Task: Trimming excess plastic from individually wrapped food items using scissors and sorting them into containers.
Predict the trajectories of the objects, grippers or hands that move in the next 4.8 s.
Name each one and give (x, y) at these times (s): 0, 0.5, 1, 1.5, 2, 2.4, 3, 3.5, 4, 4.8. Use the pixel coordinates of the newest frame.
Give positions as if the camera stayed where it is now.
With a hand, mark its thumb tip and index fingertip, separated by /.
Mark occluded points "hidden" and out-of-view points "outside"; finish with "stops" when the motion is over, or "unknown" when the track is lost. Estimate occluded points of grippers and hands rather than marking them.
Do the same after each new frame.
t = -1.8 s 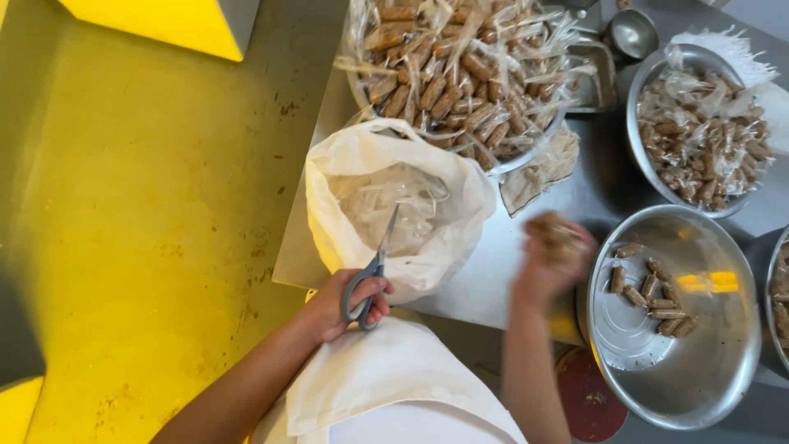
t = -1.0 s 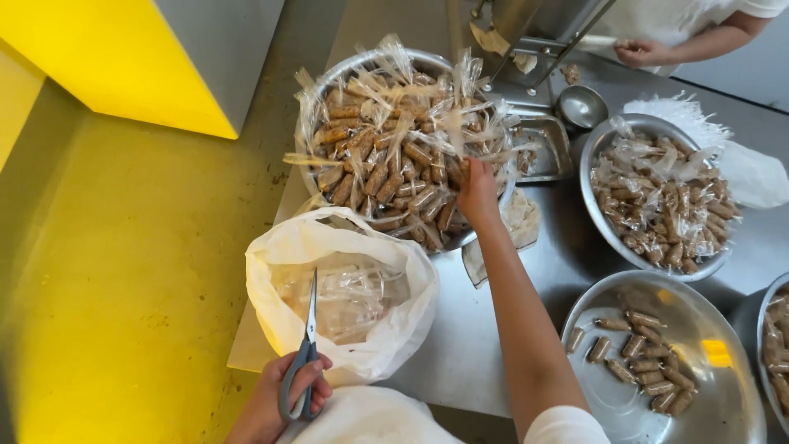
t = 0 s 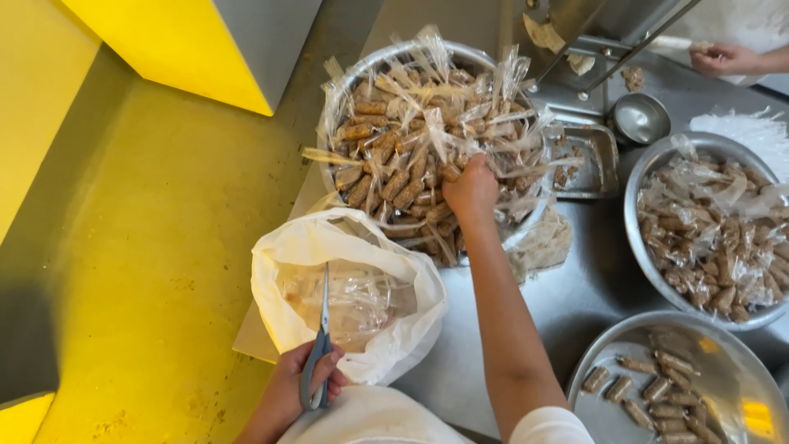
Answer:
grey-handled scissors: (323, 337) (322, 340) (316, 353) (325, 369) (309, 379) (310, 382) (310, 378) (300, 392) (312, 440) (319, 400)
bunch of wrapped brown rolls: (457, 170) (553, 160) (514, 166) (399, 303) (376, 324) (386, 323) (378, 340) (376, 348) (400, 304) (400, 302)
left hand: (338, 351)/(341, 359) (337, 357)/(344, 363) (330, 376)/(336, 366) (316, 409)/(310, 391) (299, 414)/(296, 400) (293, 421)/(300, 410) (297, 416)/(303, 406) (289, 424)/(292, 425) outside (321, 432)/(325, 443)
right hand: (447, 179)/(479, 160) (523, 168)/(544, 136) (490, 173)/(512, 152) (386, 328)/(393, 286) (371, 345)/(381, 307) (395, 339)/(395, 310) (395, 351)/(384, 326) (399, 347)/(386, 336) (409, 292)/(414, 272) (404, 285)/(414, 275)

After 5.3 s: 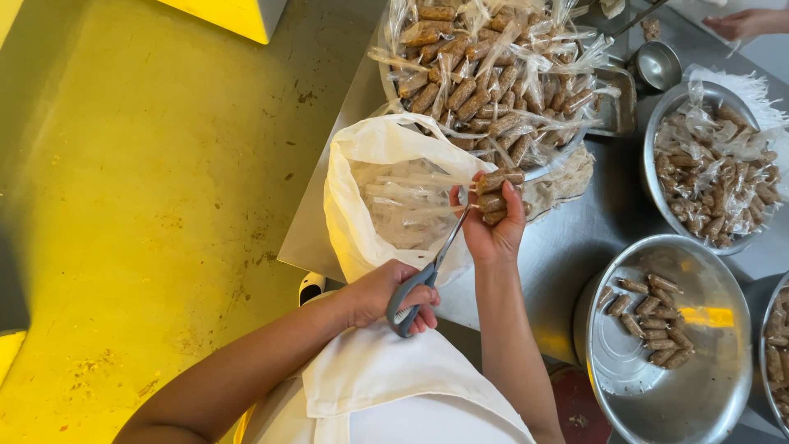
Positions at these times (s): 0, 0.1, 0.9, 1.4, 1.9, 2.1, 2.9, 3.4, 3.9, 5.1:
grey-handled scissors: (432, 270) (430, 264) (421, 258) (421, 263) (411, 245) (414, 243) (417, 222) (412, 218) (419, 223) (417, 263)
bunch of wrapped brown rolls: (497, 196) (494, 197) (486, 213) (518, 228) (704, 291) hidden hidden hidden hidden hidden
bunch of wrapped brown rolls: hidden hidden hidden hidden hidden (507, 126) (624, 35) (540, 12) outside (503, 205)
left hand: (440, 297)/(437, 307) (439, 291)/(436, 301) (427, 285)/(426, 294) (428, 283)/(421, 294) (420, 267)/(419, 278) (426, 264)/(424, 275) (435, 232)/(434, 241) (431, 230)/(431, 240) (437, 237)/(437, 243) (424, 293)/(401, 289)
right hand: (504, 181)/(501, 180) (502, 184)/(499, 180) (487, 200)/(487, 197) (504, 217)/(516, 220) (611, 183)/(618, 176) (513, 135)/(504, 112) (610, 47)/(634, 15) (543, 38)/(543, 16) (579, 6)/outside (489, 233)/(490, 192)

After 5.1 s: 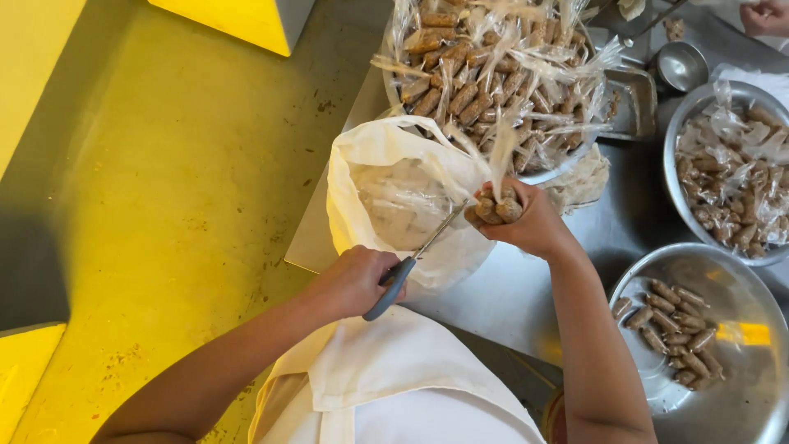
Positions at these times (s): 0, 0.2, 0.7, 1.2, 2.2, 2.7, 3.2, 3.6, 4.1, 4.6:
grey-handled scissors: (408, 263) (398, 273) (390, 274) (386, 276) (431, 287) (428, 278) (424, 276) (416, 275) stops
bunch of wrapped brown rolls: (496, 206) (481, 213) (457, 230) (452, 226) (495, 185) (486, 196) (487, 196) (485, 194) (479, 201) (478, 203)
left hand: (414, 292)/(393, 288) (393, 304)/(378, 301) (381, 303)/(375, 297) (373, 307)/(371, 299) (437, 312)/(436, 329) (435, 299)/(436, 320) (434, 301)/(432, 317) (419, 303)/(421, 317) (425, 300)/(425, 313) (420, 306)/(420, 314)
right hand: (482, 234)/(483, 193) (474, 241)/(476, 203) (464, 252)/(453, 222) (470, 249)/(459, 223) (499, 180)/(498, 169) (491, 190)/(494, 175) (488, 191)/(491, 176) (485, 187)/(490, 175) (486, 191)/(485, 183) (489, 193)/(485, 191)

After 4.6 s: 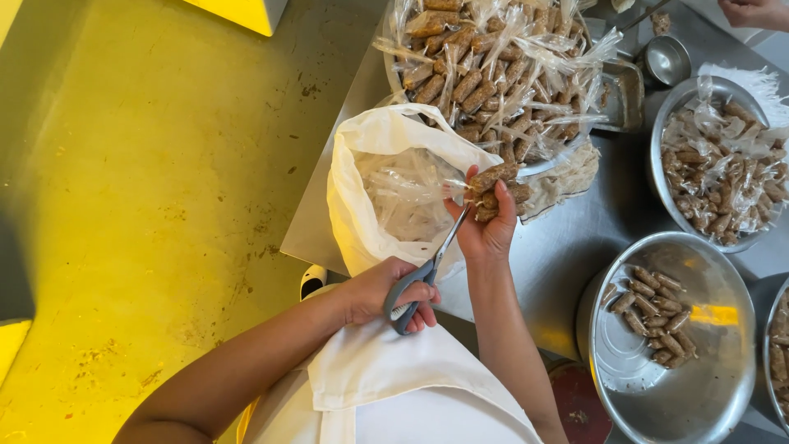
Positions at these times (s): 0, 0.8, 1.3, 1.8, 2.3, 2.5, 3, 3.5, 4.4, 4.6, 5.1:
grey-handled scissors: (432, 264) (427, 259) (422, 256) (422, 256) (350, 163) (394, 118) (370, 67) (303, 125) (344, 161) (360, 155) (380, 252)
bunch of wrapped brown rolls: (496, 191) (495, 191) (494, 199) (506, 217) (695, 302) (742, 333) hidden hidden hidden hidden hidden
bunch of wrapped brown rolls: hidden hidden hidden hidden hidden hidden hidden (521, 131) (575, 34) (532, 123) (550, 154)
left hand: (436, 295)/(434, 303) (433, 288)/(431, 298) (429, 283)/(430, 290) (427, 274)/(424, 290) (363, 176)/(355, 132) (376, 133)/(383, 100) (390, 106)/(368, 59) (329, 159)/(298, 121) (350, 193)/(333, 148) (373, 188)/(356, 143) (365, 269)/(368, 238)
right hand: (499, 182)/(494, 179) (498, 182)/(492, 182) (488, 191)/(489, 195) (495, 209)/(504, 204) (725, 316)/(707, 312) (450, 258)/(454, 234) (545, 158)/(539, 162) (526, 138)/(514, 119) (559, 41)/(561, 24) (517, 140)/(539, 129) (530, 164)/(552, 148)

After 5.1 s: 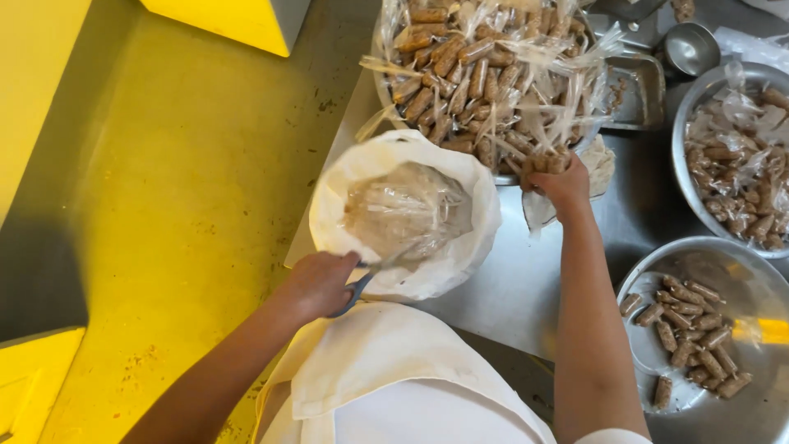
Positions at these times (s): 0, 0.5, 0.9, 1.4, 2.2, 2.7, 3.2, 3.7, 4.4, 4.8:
grey-handled scissors: (369, 274) (365, 272) (392, 288) (377, 293) (383, 285) (380, 280) (370, 285) (376, 283) (376, 283) (364, 282)
bunch of wrapped brown rolls: (546, 166) (577, 172) (500, 215) (469, 244) (450, 233) (444, 235) (446, 246) (438, 252) (444, 241) (438, 244)
left hand: (353, 291)/(357, 260) (380, 316)/(368, 282) (391, 326)/(383, 307) (367, 324)/(371, 315) (373, 316)/(378, 306) (370, 317)/(375, 306) (358, 317)/(361, 310) (364, 318)/(368, 306) (364, 315)/(369, 299) (352, 309)/(354, 298)
right hand: (525, 178)/(549, 160) (543, 165)/(564, 154) (483, 232)/(486, 201) (463, 274)/(450, 229) (443, 259)/(438, 221) (443, 262)/(436, 227) (454, 271)/(440, 239) (447, 277)/(431, 245) (428, 267)/(426, 231) (429, 275)/(425, 241)

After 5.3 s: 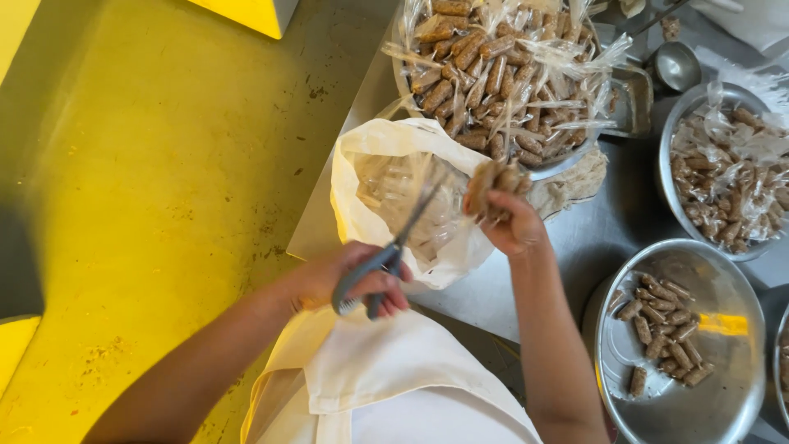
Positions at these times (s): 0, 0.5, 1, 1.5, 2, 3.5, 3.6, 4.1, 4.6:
grey-handled scissors: (394, 249) (444, 270) (443, 265) (440, 262) (437, 268) (427, 260) (426, 257) (412, 253) (419, 252)
bunch of wrapped brown rolls: (497, 189) (511, 183) (509, 194) (505, 200) (505, 195) (495, 202) (491, 203) (585, 257) (751, 327)
left hand: (400, 283)/(404, 290) (452, 297)/(448, 310) (451, 291)/(447, 299) (447, 281)/(442, 296) (443, 299)/(439, 306) (435, 285)/(432, 298) (433, 280)/(431, 294) (416, 273)/(414, 286) (426, 273)/(426, 281)
right hand: (481, 194)/(485, 185) (509, 176)/(500, 169) (490, 189)/(483, 177) (481, 190)/(480, 186) (500, 182)/(491, 184) (491, 192)/(487, 191) (485, 192)/(486, 189) (596, 247)/(587, 246) (541, 152)/(538, 144)

